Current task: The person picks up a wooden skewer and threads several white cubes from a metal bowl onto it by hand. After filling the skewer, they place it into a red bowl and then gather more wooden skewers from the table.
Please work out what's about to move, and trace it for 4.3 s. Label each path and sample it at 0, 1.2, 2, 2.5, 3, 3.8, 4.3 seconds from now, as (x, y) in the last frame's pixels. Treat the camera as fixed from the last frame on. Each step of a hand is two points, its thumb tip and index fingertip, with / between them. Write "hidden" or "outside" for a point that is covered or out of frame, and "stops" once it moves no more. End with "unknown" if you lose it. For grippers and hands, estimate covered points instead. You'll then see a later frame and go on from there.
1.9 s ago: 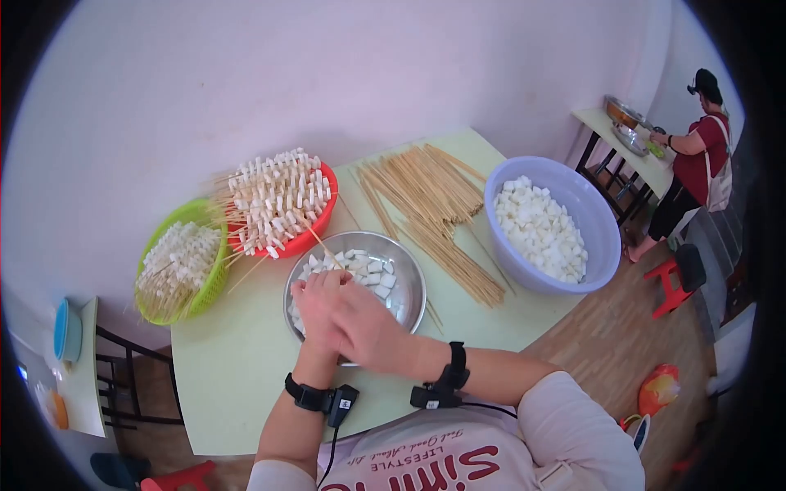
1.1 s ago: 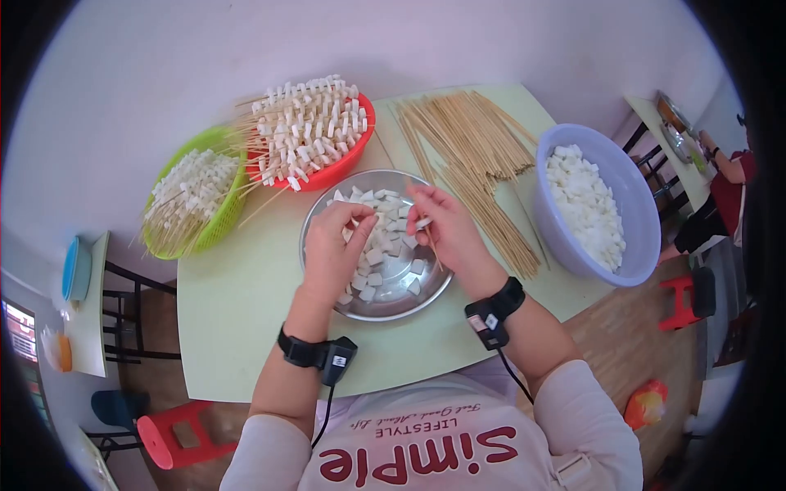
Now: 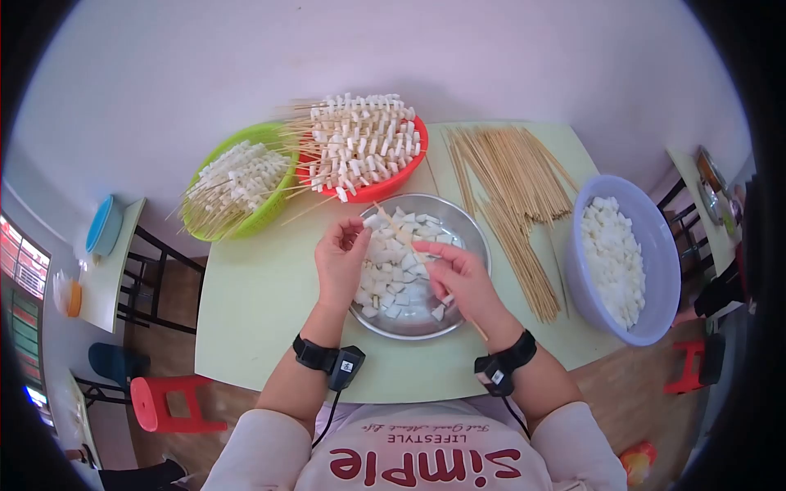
wooden skewer: (430, 270) (421, 280) (404, 259) (403, 248) stops
white cube: (447, 298) hidden (422, 267) (426, 262) (421, 264) (425, 261) (420, 264)
white cube: (371, 221) (371, 228) (374, 229) (406, 251) (398, 246) (402, 247) (406, 250)
left hand: (366, 230)/(362, 223) (369, 237)/(364, 230) (375, 238)/(366, 230) (402, 260)/(395, 249) (397, 255)/(390, 245) (401, 257)/(394, 248) (398, 259)/(395, 251)
right hand: (427, 267)/(414, 246) (414, 281)/(400, 259) (411, 277)/(409, 265) (416, 269)/(415, 258) (414, 275)/(418, 258) (420, 269)/(428, 261) (415, 270)/(419, 263)

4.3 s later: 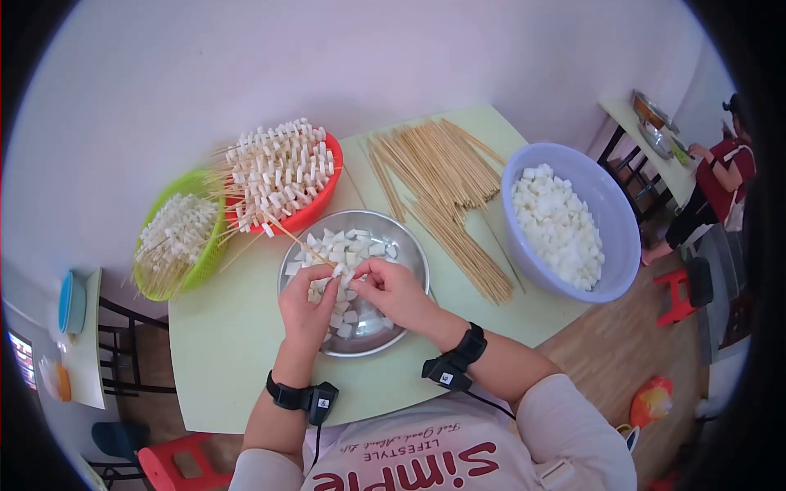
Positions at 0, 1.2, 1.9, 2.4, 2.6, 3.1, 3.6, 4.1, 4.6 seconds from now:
wooden skewer: (335, 268) (396, 280) (385, 279) (346, 293) (344, 296) (345, 291) (356, 294) (333, 278) (329, 263)
white cube: (356, 280) (398, 285) (392, 295) hidden hidden hidden hidden hidden hidden
white cube: (338, 270) (393, 272) (387, 281) (350, 293) (347, 298) (346, 294) (345, 291) (344, 287) (351, 277)
white cube: hidden hidden hidden (287, 249) (292, 250) (295, 250) (307, 255) (297, 255) (334, 266)
left hand: (333, 280)/(328, 273) (342, 285)/(340, 274) (353, 291)/(354, 279) (289, 258)/(278, 246) (292, 259)/(283, 249) (296, 259)/(287, 249) (306, 264)/(302, 254) (300, 263)/(293, 255) (334, 277)/(328, 265)
right hand: (352, 286)/(355, 279) (383, 247)/(366, 243) (373, 255)/(356, 248) (354, 304)/(336, 282) (358, 306)/(338, 284) (355, 303)/(338, 281) (357, 298)/(341, 281) (350, 291)/(342, 273) (349, 288)/(345, 270)

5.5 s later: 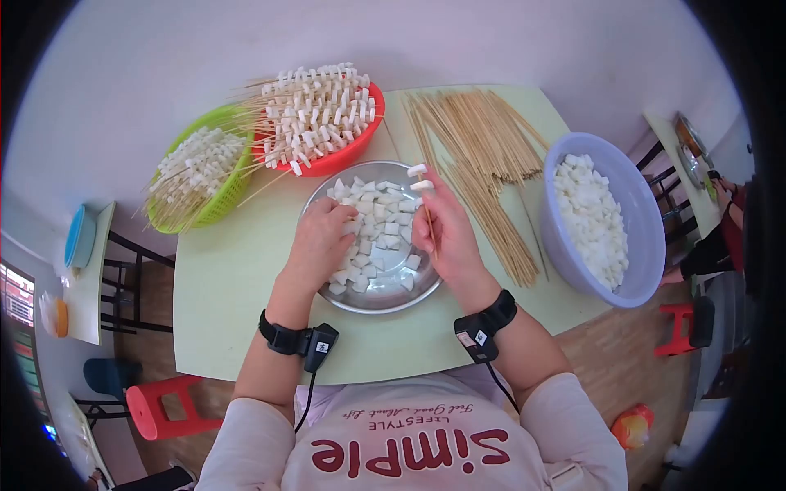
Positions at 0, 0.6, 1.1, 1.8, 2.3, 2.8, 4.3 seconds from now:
wooden skewer: (422, 196) (415, 195) (407, 197) (355, 229) (355, 230) (359, 231) (418, 191)
white cube: (421, 185) (414, 190) (407, 197) (379, 241) (378, 242) (381, 242) (418, 190)
white cube: (416, 169) (409, 175) (400, 180) (368, 239) (368, 238) (371, 239) (412, 174)
white cube: hidden hidden (345, 196) (280, 183) (281, 183) (289, 182) (404, 162)
left hand: (350, 233)/(353, 215) (356, 223)/(357, 204) (346, 211)/(348, 199) (282, 191)/(278, 186) (281, 191)/(276, 187) (287, 195)/(282, 188) (347, 219)/(349, 197)
right hand: (428, 194)/(419, 170) (416, 199)/(408, 173) (412, 205)/(401, 179) (373, 254)/(364, 219) (373, 255)/(365, 219) (376, 254)/(366, 219) (417, 196)/(409, 183)

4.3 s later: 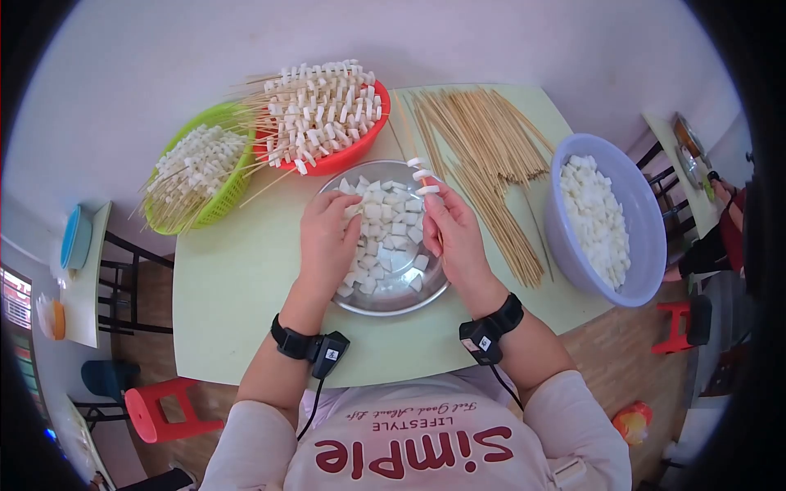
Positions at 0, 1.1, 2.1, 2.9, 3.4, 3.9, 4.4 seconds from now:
wooden skewer: (427, 191) (361, 236) (362, 232) (375, 223) (387, 215) (411, 194) (365, 234)
white cube: (427, 190) (378, 246) (377, 245) (387, 234) (392, 221) (413, 198) (378, 242)
white cube: (421, 174) (364, 235) (364, 234) (373, 222) (382, 206) (408, 181) (364, 233)
white cube: (414, 162) (352, 227) (353, 225) (363, 212) (374, 194) (400, 169) (352, 222)
white cube: (354, 210) (279, 181) (281, 180) (349, 202) (362, 185) (393, 157) (338, 216)
left hand: (354, 219)/(357, 197) (281, 189)/(278, 183) (282, 189)/(276, 182) (347, 211)/(340, 201) (347, 205)/(344, 195) (371, 220)/(375, 210) (296, 199)/(294, 191)
right hand: (427, 197)/(418, 183) (384, 261)/(371, 224) (383, 257)/(372, 220) (388, 248)/(380, 210) (397, 238)/(392, 201) (412, 214)/(414, 180) (383, 257)/(373, 221)

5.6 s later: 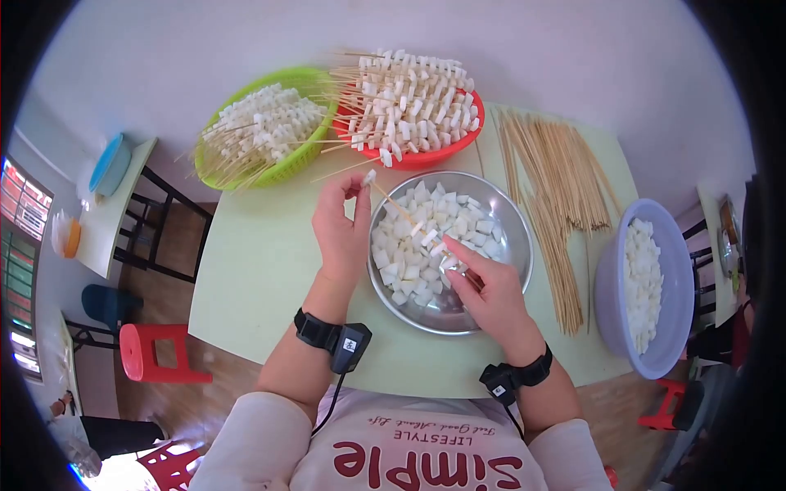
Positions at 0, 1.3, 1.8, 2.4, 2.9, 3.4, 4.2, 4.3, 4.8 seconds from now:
wooden skewer: (434, 245) (450, 238) (505, 216) (492, 222) (460, 237) (433, 245) stops
white cube: (448, 261) hidden (506, 225) (494, 229) (466, 245) (447, 260) stops
white cube: (437, 249) hidden (507, 205) (492, 209) (458, 229) (436, 247) stops
white cube: (429, 238) hidden (503, 190) (488, 194) (449, 216) (426, 237) stops
white cube: (416, 228) hidden (501, 173) (484, 178) (439, 203) (415, 226) stops
white cube: (370, 177) (422, 198) (498, 159) (479, 165) (430, 191) (404, 216) stops
white cube: hidden hidden hidden hidden (391, 185) (360, 171) stops
left hand: (364, 189)/(360, 179) (415, 198)/(412, 193) (390, 201)/(392, 189) (414, 221)/(413, 211) (390, 196)/(389, 181) (359, 183)/(351, 172) stops
right hand: (451, 277)/(448, 238) (459, 269)/(460, 232) (498, 239)/(510, 205) (488, 242)/(498, 207) (462, 262)/(467, 223) (449, 278)/(449, 238) stops

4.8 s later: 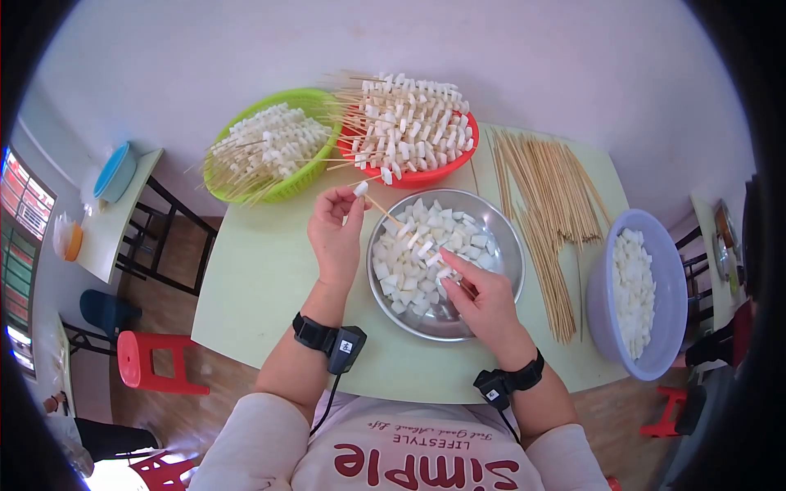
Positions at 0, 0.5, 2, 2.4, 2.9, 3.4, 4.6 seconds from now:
wooden skewer: (431, 255) (433, 259) (435, 254) (441, 255) (441, 253) (475, 231) (451, 248)
white cube: (445, 271) (445, 273) (448, 269) (453, 267) (454, 267) (482, 241) (459, 260)
white cube: (434, 259) (435, 260) (439, 256) (449, 248) (462, 237) (474, 226) (451, 247)
white cube: (425, 249) (425, 250) (430, 245) (441, 236) (454, 225) (467, 215) (442, 236)
white cube: (414, 239) (416, 240) (421, 236) (432, 226) (446, 214) (460, 203) (432, 226)
white cube: (405, 228) (406, 230) (411, 226) (424, 216) (439, 204) (453, 192) (422, 216)
white cube: (361, 188) (368, 190) (395, 207) (401, 210) (406, 210) (448, 178) (412, 204)
left hand: (360, 200)/(351, 192) (364, 203)/(356, 196) (390, 218)/(388, 205) (394, 221)/(392, 208) (401, 222)/(398, 211) (412, 255)/(412, 241) (375, 205)/(375, 189)
right hand: (446, 285)/(444, 251) (447, 287)/(445, 252) (450, 282)/(450, 248) (453, 279)/(453, 246) (451, 278)/(451, 247) (473, 257)/(479, 226) (457, 275)/(458, 242)

